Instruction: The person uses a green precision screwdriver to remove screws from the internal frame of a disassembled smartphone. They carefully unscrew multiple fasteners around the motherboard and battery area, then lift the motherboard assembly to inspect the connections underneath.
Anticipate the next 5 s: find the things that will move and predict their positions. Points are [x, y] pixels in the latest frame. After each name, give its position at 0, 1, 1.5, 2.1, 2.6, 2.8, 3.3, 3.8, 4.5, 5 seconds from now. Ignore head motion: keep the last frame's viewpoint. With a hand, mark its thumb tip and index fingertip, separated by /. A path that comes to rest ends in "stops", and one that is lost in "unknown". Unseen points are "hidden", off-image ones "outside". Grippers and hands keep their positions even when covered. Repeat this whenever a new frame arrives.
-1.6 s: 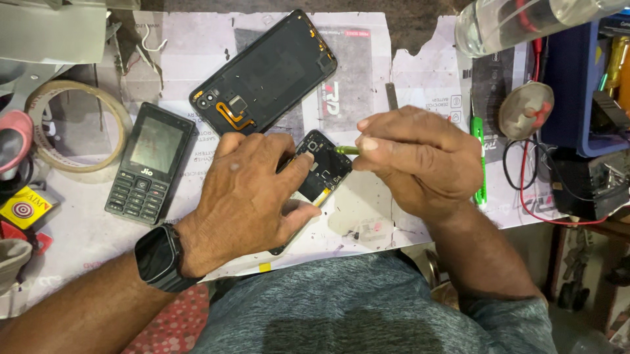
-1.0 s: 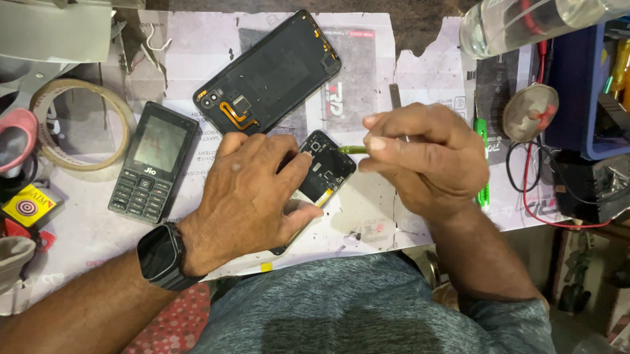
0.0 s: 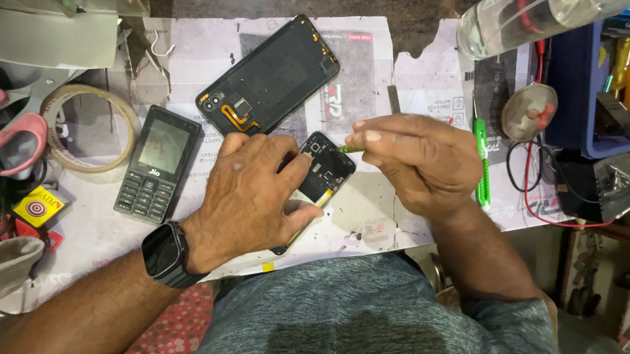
green precision screwdriver: [352, 149] [350, 152] [353, 149] [353, 149] [363, 141] [361, 135] [355, 142] [349, 148] [352, 154] [364, 142]
right hand: [362, 153]/[367, 137] [362, 160]/[364, 147] [363, 156]/[367, 134] [361, 155]/[366, 133] [365, 153]/[377, 125] [366, 152]/[378, 124] [359, 154]/[362, 133] [355, 162]/[361, 142] [357, 159]/[364, 138] [375, 146]/[382, 122]

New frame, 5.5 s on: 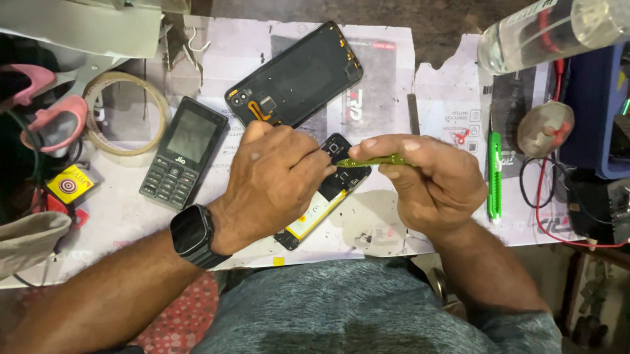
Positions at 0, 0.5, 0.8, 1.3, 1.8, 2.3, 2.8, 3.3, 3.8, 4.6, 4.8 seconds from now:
green precision screwdriver: [372, 161] [384, 137] [380, 133] [377, 129] [343, 135] [345, 135] [347, 136] [348, 136] [354, 135] [356, 139] [358, 140]
left hand: [329, 171]/[323, 162] [312, 143]/[307, 105] [326, 197]/[320, 155] [325, 198]/[318, 158] [324, 193]/[317, 156] [325, 193]/[319, 154] [326, 195]/[309, 164] [325, 196]/[311, 163] [325, 193]/[308, 160] [329, 190]/[317, 155] [327, 191]/[317, 156]
right hand: [395, 166]/[411, 144] [388, 141]/[411, 115] [385, 136]/[410, 108] [384, 131]/[407, 105] [344, 153]/[355, 132] [351, 137]/[347, 125] [350, 147]/[358, 123] [357, 142]/[362, 123] [356, 148]/[371, 122] [365, 144]/[369, 123] [368, 140]/[371, 122]

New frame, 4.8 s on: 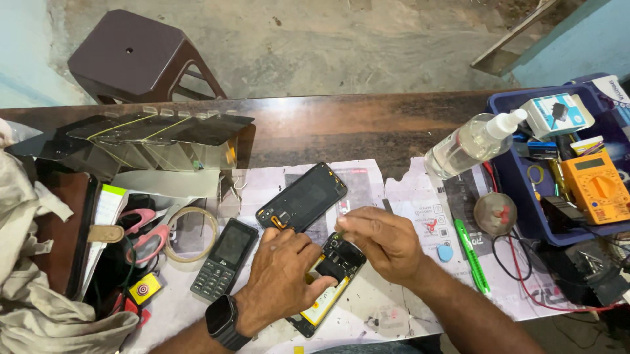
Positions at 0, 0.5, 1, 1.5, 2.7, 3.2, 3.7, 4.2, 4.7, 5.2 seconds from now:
left hand: [331, 285]/[318, 259] [331, 284]/[318, 257] [330, 282]/[318, 254] [330, 282]/[315, 255] [329, 284]/[311, 261] [329, 286]/[311, 261] [329, 286]/[312, 262] [326, 289]/[308, 268] [324, 286]/[306, 265] [312, 250]/[308, 250]

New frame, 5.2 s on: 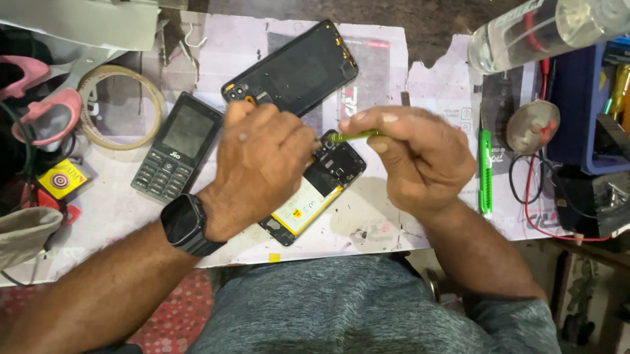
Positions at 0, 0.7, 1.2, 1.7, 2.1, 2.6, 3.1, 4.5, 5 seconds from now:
green precision screwdriver: [356, 135] [367, 130] [346, 131] [345, 131] [355, 133] [397, 119] [399, 118] [389, 139] [392, 157]
left hand: [314, 143]/[309, 142] [270, 108]/[273, 96] [285, 140]/[271, 103] [285, 133]/[285, 120] [285, 125]/[288, 122] [286, 140]/[266, 66] [297, 157]/[292, 80] [318, 210]/[309, 189] [303, 206]/[299, 178]
right hand: [378, 138]/[387, 118] [382, 130]/[396, 111] [360, 138]/[376, 120] [363, 136]/[381, 117] [376, 139]/[400, 120] [424, 118]/[453, 101] [423, 113]/[449, 90] [400, 126]/[408, 96] [400, 148]/[419, 121]

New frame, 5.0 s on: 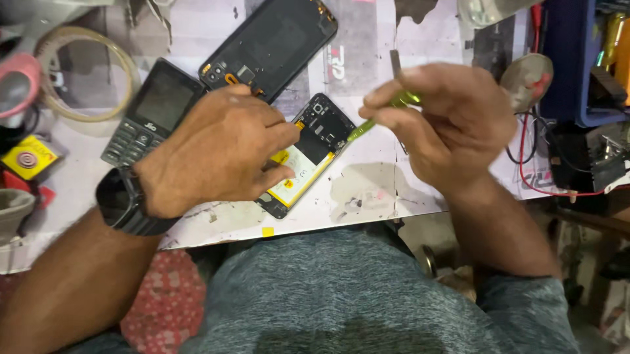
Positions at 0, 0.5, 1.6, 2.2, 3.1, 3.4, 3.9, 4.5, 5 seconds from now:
green precision screwdriver: [379, 116] [391, 114] [405, 84] [378, 96] [369, 108] [391, 83] [399, 99] [398, 103] [370, 112]
left hand: [288, 177]/[281, 147] [290, 158]/[276, 134] [288, 153]/[278, 126] [283, 157]/[296, 113] stops
right hand: [387, 106]/[407, 73] [385, 132]/[411, 86] [392, 101]/[448, 49] [374, 129]/[398, 84] [381, 124]/[395, 105] [426, 106]/[434, 68] [410, 119]/[435, 73] [413, 122]/[437, 78] [377, 144]/[389, 120]

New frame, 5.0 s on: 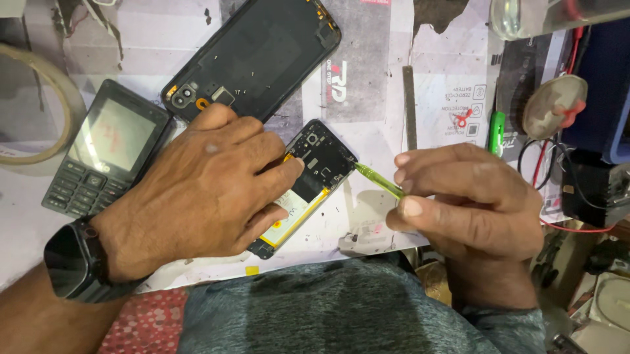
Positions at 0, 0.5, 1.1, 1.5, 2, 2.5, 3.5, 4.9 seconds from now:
green precision screwdriver: [381, 182] [385, 181] [382, 176] [367, 172] [373, 177] [375, 176] [380, 176] [371, 177]
right hand: [388, 216]/[405, 200] [385, 204]/[417, 183] [398, 193]/[407, 182] [395, 191]/[401, 181] [393, 195]/[403, 180] [394, 190]/[405, 177] [393, 186]/[404, 174] [390, 186]/[400, 177]

